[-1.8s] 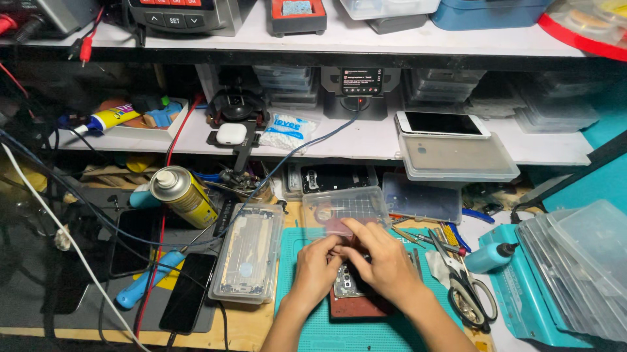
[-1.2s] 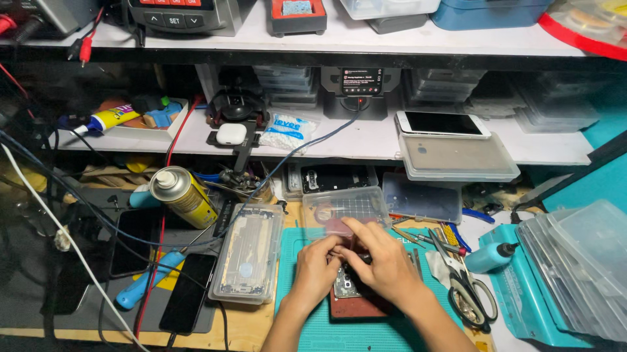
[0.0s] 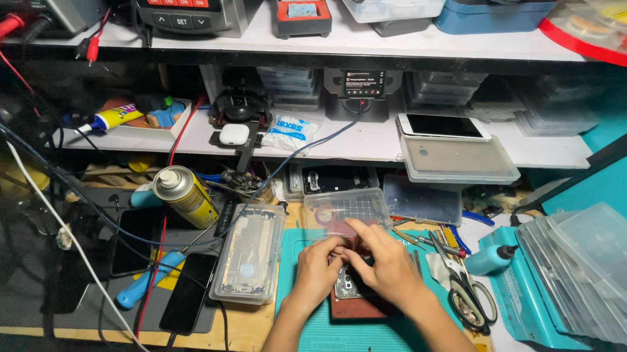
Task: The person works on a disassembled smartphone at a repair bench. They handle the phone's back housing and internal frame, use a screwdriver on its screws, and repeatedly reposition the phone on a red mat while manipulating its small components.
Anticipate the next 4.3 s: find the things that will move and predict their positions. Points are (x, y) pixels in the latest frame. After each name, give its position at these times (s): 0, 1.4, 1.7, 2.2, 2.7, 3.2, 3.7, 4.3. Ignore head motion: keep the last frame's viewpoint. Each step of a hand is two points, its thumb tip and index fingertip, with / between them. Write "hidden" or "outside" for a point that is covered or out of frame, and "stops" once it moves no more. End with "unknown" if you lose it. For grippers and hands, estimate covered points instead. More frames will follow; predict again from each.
small metal precision screwdriver: (353, 242) (357, 240) (371, 219) (376, 219) (374, 244) (372, 249) (371, 247) (379, 248)
left hand: (343, 255)/(347, 244) (329, 251)/(333, 242) (316, 256)/(318, 242) (338, 262)/(339, 253) (347, 259)/(348, 256) (344, 257)/(345, 256) (346, 249)/(343, 247) (336, 215)/(337, 213)
right hand: (352, 251)/(350, 220) (355, 251)/(353, 215) (363, 228)/(364, 207) (367, 230)/(369, 222) (367, 254)/(370, 244) (366, 258)/(367, 250) (364, 258)/(364, 251) (370, 258)/(373, 241)

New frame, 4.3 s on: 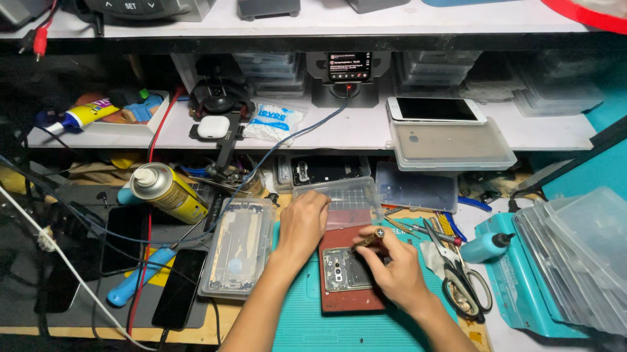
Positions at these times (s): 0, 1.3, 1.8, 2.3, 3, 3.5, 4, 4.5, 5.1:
small metal precision screwdriver: (370, 239) (341, 244) (346, 242) hidden hidden (346, 241) (347, 239) hidden hidden
left hand: (326, 205)/(328, 203) (336, 251)/(342, 243) (340, 250)/(337, 248) (338, 250)/(337, 246) (339, 251)/(339, 247) (340, 251)/(339, 245) (341, 251)/(341, 246) (345, 261)/(345, 251) (348, 257)/(346, 249)
right hand: (361, 248)/(364, 232) (350, 249)/(342, 228) (350, 251)/(346, 227) (347, 249)/(345, 227) (350, 250)/(345, 228) (350, 250)/(342, 227) (350, 247)/(346, 224) (348, 247)/(346, 221) (348, 248)/(347, 219)

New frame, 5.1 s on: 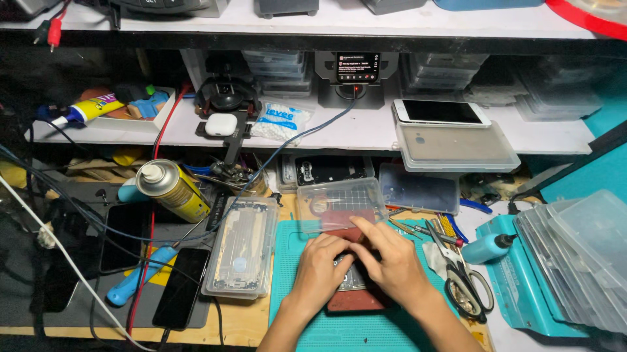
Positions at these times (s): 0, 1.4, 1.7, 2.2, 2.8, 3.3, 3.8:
small metal precision screwdriver: hidden (359, 237) (358, 236) (358, 238) (367, 201) (352, 198) (371, 250)
left hand: (352, 257)/(350, 249) (324, 245)/(327, 238) (324, 247)/(326, 240) (324, 246)/(327, 241) (324, 245)/(328, 240) (332, 249)/(331, 240) (358, 290)/(341, 238)
right hand: (353, 248)/(353, 219) (356, 250)/(355, 215) (357, 251)/(354, 216) (357, 254)/(356, 216) (361, 211)/(360, 202) (351, 206)/(353, 201) (369, 260)/(375, 225)

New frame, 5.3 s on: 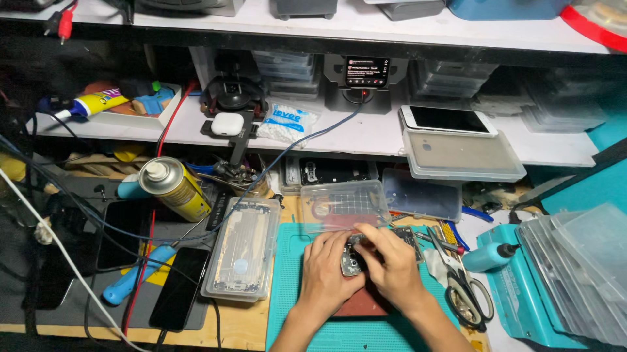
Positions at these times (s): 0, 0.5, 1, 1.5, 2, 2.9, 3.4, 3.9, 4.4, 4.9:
left hand: (361, 271)/(348, 232) (361, 270)/(350, 234) (360, 265)/(352, 245) (361, 271)/(348, 238) (361, 276)/(348, 239) (360, 275)/(348, 236) (358, 273)/(346, 236) (336, 260)/(333, 238) (342, 260)/(333, 236) (342, 259)/(334, 235)

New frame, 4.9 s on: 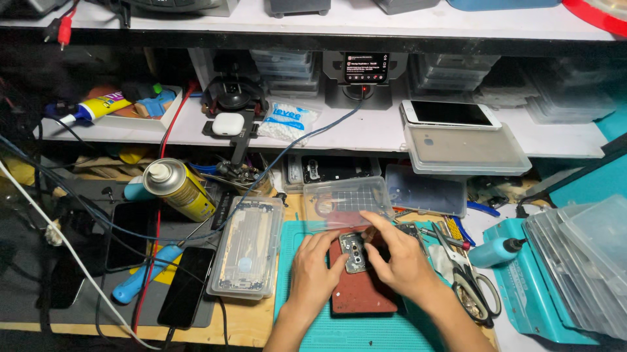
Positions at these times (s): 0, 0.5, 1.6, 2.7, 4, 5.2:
disassembled smartphone: (363, 250) (363, 251) (364, 250) (364, 251) (378, 248) (373, 250)
small metal precision screwdriver: (368, 234) (367, 235) (369, 234) (365, 215) (345, 222) (345, 222)
left hand: (346, 255)/(337, 232) (346, 255)/(337, 232) (335, 250)/(330, 234) (341, 254)/(338, 234) (344, 249)/(340, 230) (343, 238)/(342, 228)
right hand: (366, 246)/(366, 211) (366, 247)/(366, 211) (365, 247)/(367, 212) (359, 228)/(364, 199) (345, 229)/(342, 205) (343, 222)/(339, 198)

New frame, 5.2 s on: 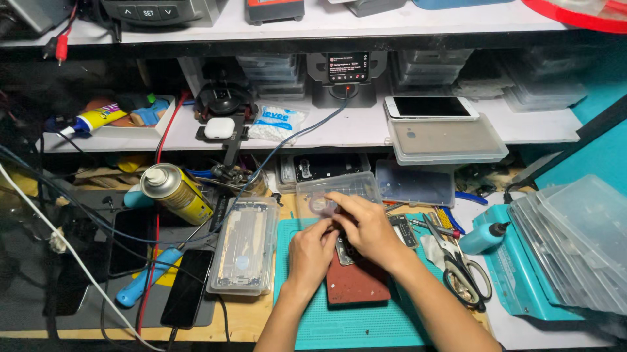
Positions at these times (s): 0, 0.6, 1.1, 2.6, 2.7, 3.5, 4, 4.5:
left hand: (336, 231)/(335, 222) (334, 230)/(333, 224) (331, 233)/(331, 226) (334, 231)/(333, 223) (332, 231)/(332, 223) (337, 240)/(332, 224) (339, 246)/(331, 225) (339, 246)/(331, 227)

